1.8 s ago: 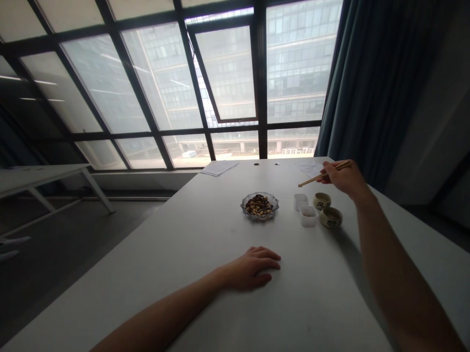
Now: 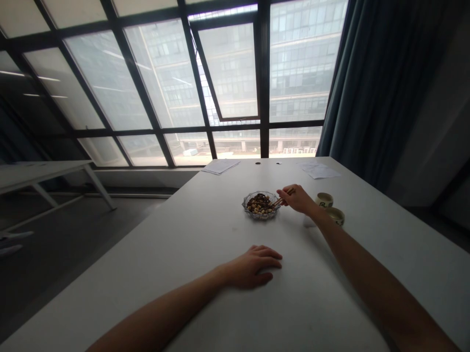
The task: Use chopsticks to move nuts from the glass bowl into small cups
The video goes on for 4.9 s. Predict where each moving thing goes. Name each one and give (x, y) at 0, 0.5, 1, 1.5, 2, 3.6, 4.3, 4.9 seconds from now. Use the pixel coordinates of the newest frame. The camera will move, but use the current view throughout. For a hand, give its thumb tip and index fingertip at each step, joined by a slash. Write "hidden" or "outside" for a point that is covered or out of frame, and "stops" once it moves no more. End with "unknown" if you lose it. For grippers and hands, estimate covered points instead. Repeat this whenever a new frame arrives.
pair of wooden chopsticks: (282, 199) (281, 198) (281, 199) (281, 199) (282, 198) (348, 179) (287, 195) (281, 198)
right hand: (275, 191)/(281, 201) (276, 192)/(281, 202) (275, 193)/(280, 201) (276, 190)/(281, 201) (275, 191)/(281, 202) (339, 163)/(346, 172) (279, 182)/(284, 194) (275, 187)/(281, 200)

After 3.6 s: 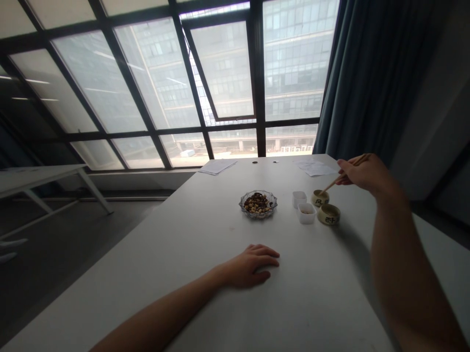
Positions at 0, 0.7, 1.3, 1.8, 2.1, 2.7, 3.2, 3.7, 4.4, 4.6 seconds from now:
pair of wooden chopsticks: (342, 176) (283, 193) (277, 197) (278, 196) (278, 196) (277, 197) (281, 196) (284, 191) (351, 176) (343, 185)
right hand: (333, 160)/(340, 169) (274, 181)/(280, 193) (271, 186)/(277, 199) unknown

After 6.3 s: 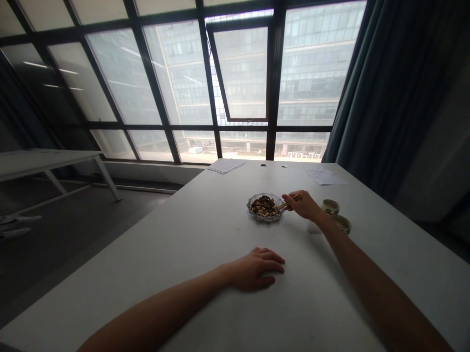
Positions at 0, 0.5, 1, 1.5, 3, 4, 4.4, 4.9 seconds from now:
pair of wooden chopsticks: (287, 203) (288, 203) (288, 203) (289, 202) (298, 195) (352, 181) (294, 197) (291, 199)
right hand: (281, 196)/(286, 207) (282, 194)/(285, 205) (283, 193)/(286, 204) (283, 192)/(287, 203) (300, 180)/(297, 194) (350, 163)/(348, 179) (290, 184)/(292, 198) (284, 188)/(288, 201)

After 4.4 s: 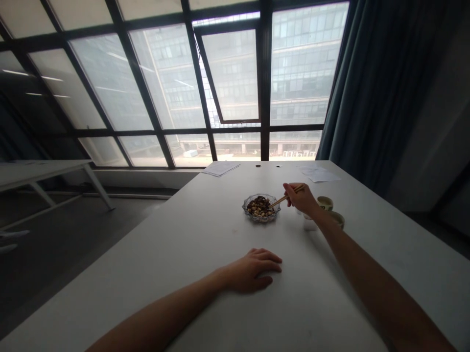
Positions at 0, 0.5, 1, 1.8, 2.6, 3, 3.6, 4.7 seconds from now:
right hand: (282, 183)/(286, 197) (278, 188)/(282, 200) (281, 187)/(282, 201) (279, 189)/(283, 201) (290, 187)/(287, 200) (285, 189)/(286, 201) (294, 187)/(289, 199) (282, 184)/(284, 194)

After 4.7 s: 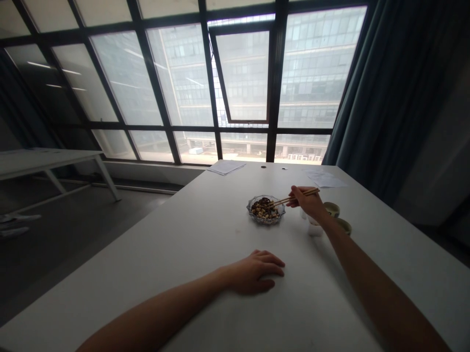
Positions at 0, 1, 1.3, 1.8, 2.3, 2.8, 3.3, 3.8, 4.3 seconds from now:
right hand: (289, 187)/(290, 197) (282, 197)/(284, 205) stops

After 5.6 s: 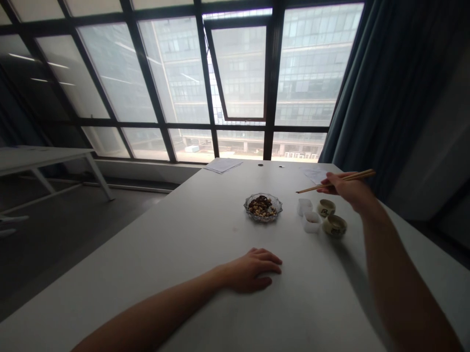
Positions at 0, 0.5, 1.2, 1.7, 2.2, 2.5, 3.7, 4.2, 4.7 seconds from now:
pair of wooden chopsticks: (336, 183) (356, 195) (356, 188) (297, 195) (287, 203) (290, 200) (332, 192) (297, 194) (288, 203)
right hand: (325, 175)/(324, 180) (339, 195)/(347, 195) (338, 184)/(344, 187) (285, 187)/(289, 195) (278, 196)/(282, 206) (282, 191)/(286, 200) (318, 186)/(324, 189) (286, 186)/(289, 193) (279, 195)/(281, 203)

